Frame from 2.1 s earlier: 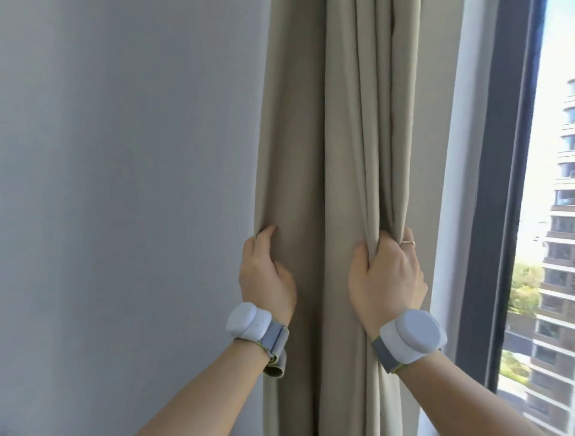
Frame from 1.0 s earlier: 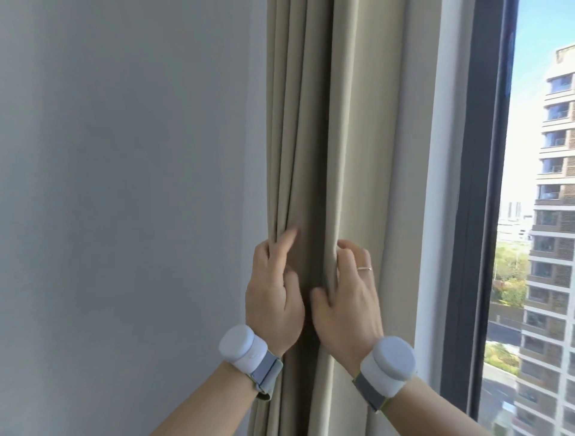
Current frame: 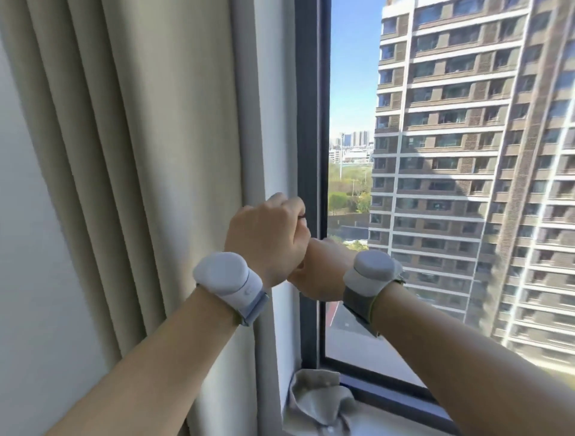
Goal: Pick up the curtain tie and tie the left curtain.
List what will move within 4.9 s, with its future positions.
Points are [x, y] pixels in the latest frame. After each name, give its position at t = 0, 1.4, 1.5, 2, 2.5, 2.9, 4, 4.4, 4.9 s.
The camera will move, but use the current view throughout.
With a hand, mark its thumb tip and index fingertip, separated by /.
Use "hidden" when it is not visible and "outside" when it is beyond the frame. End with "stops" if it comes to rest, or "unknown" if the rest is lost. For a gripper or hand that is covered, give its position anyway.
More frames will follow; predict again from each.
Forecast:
beige fabric curtain tie: [319, 403] [356, 404] [364, 376] [410, 278] [428, 258] [475, 275] outside outside [532, 336]
left hand: [304, 217]/[301, 216] [325, 369]/[331, 370] [342, 345]/[345, 348] [359, 304]/[343, 313] [335, 285]/[330, 277] [360, 247]/[372, 244] [313, 260]/[306, 240] [332, 269]/[324, 278] [305, 294]/[294, 296]
right hand: [291, 266]/[301, 272] [354, 393]/[352, 355] [349, 379]/[343, 350] [413, 251]/[399, 246] [410, 234]/[411, 243] [377, 248]/[377, 260] [484, 259]/[458, 272] [498, 279]/[477, 298] [497, 191]/[490, 195]

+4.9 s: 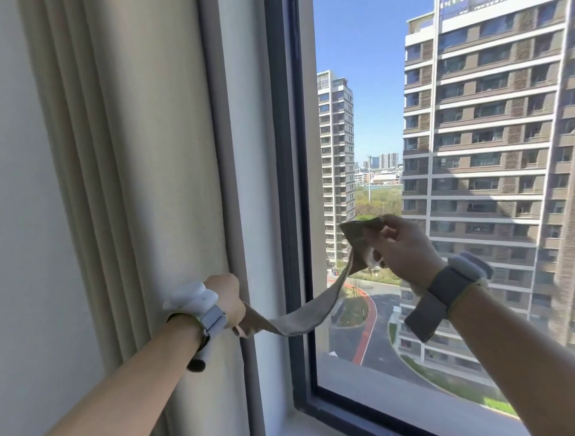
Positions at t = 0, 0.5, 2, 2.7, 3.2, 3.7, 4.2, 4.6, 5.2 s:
beige fabric curtain tie: [304, 319] [343, 312] [363, 317] [355, 334] [352, 342] [360, 367] [342, 313] [355, 313] [326, 324]
left hand: [234, 300]/[230, 302] [265, 313]/[257, 316] [293, 264]/[288, 278] [316, 252]/[305, 269] [293, 255]/[311, 243] [320, 280]/[317, 268] [268, 254]/[258, 266] [283, 248]/[281, 262] [272, 241]/[260, 255]
right hand: [367, 229]/[366, 231] [418, 183]/[415, 185] [425, 217]/[425, 226] [379, 222]/[380, 242] [382, 235]/[361, 212] [363, 262]/[366, 257] [410, 253]/[407, 258] [409, 252]/[404, 258] [353, 251]/[336, 258]

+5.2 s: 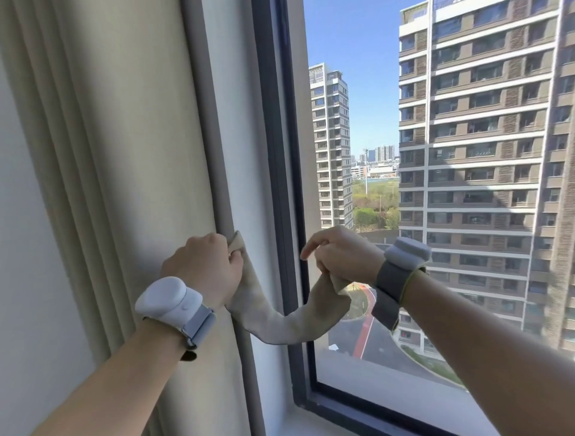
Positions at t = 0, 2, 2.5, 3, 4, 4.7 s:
beige curtain: [130, 211] [82, 180] [121, 208] [141, 226] [145, 238] [129, 243]
beige fabric curtain tie: [289, 329] [195, 277] [206, 291] [219, 308] [170, 325] [122, 349]
left hand: [234, 245]/[222, 260] [68, 236]/[69, 244] [80, 263]/[80, 272] [107, 278]/[114, 286] [109, 291]/[85, 323] [16, 368]/[51, 341]
right hand: [318, 253]/[302, 259] [184, 219]/[186, 223] unknown

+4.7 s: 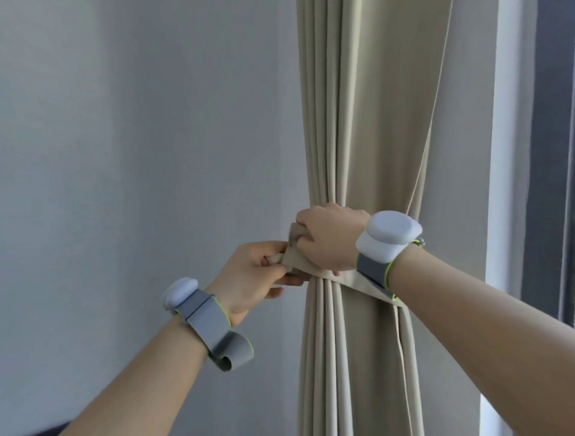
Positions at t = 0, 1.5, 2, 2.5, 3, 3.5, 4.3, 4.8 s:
beige curtain: [364, 198] [355, 202] [345, 200] [345, 201] [361, 201] [356, 198] [353, 203] [330, 207]
beige fabric curtain tie: [346, 279] [337, 297] [320, 293] [332, 298] [327, 299] [357, 287] [321, 286] [321, 286]
left hand: [283, 269]/[298, 260] [290, 265]/[290, 233] [285, 262]/[288, 226] [282, 262]/[286, 224] [342, 259]/[330, 256] [346, 250]/[308, 263] [347, 236]/[335, 228] [294, 236]/[301, 240]
right hand: [302, 231]/[305, 240] [305, 274]/[314, 271] [302, 247]/[302, 250] [283, 248]/[298, 242] [329, 272]/[323, 247] [395, 272]/[380, 273] [351, 251]/[376, 211] [347, 266]/[344, 247]

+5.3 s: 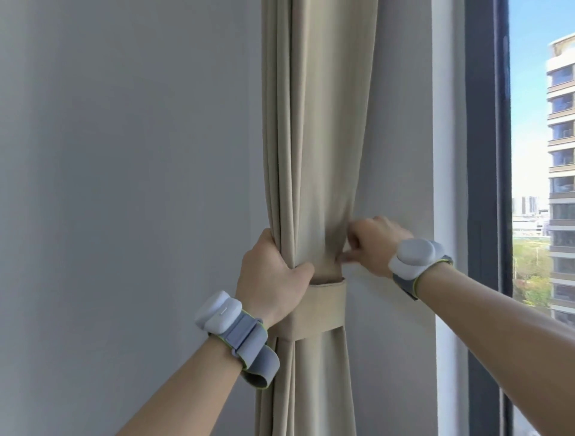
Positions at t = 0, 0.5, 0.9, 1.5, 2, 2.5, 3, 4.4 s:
beige curtain: [310, 218] [323, 220] [323, 211] [324, 205] [315, 199] [323, 191] [319, 190] [341, 198]
beige fabric curtain tie: [316, 310] [316, 310] [316, 310] [316, 310] [316, 310] [316, 310] [316, 310] [343, 268]
left hand: [302, 261]/[293, 247] [279, 239]/[269, 202] [292, 241]/[280, 214] [295, 233]/[291, 215] [270, 223]/[265, 186] [295, 222]/[287, 196] [283, 227]/[289, 207] [348, 247]/[311, 207]
right hand: [340, 254]/[357, 247] [314, 227]/[326, 211] [302, 225]/[312, 229] [329, 230]/[324, 176] [334, 224]/[334, 199] [346, 234]/[367, 201] [357, 243]/[326, 228] [367, 254]/[358, 260]

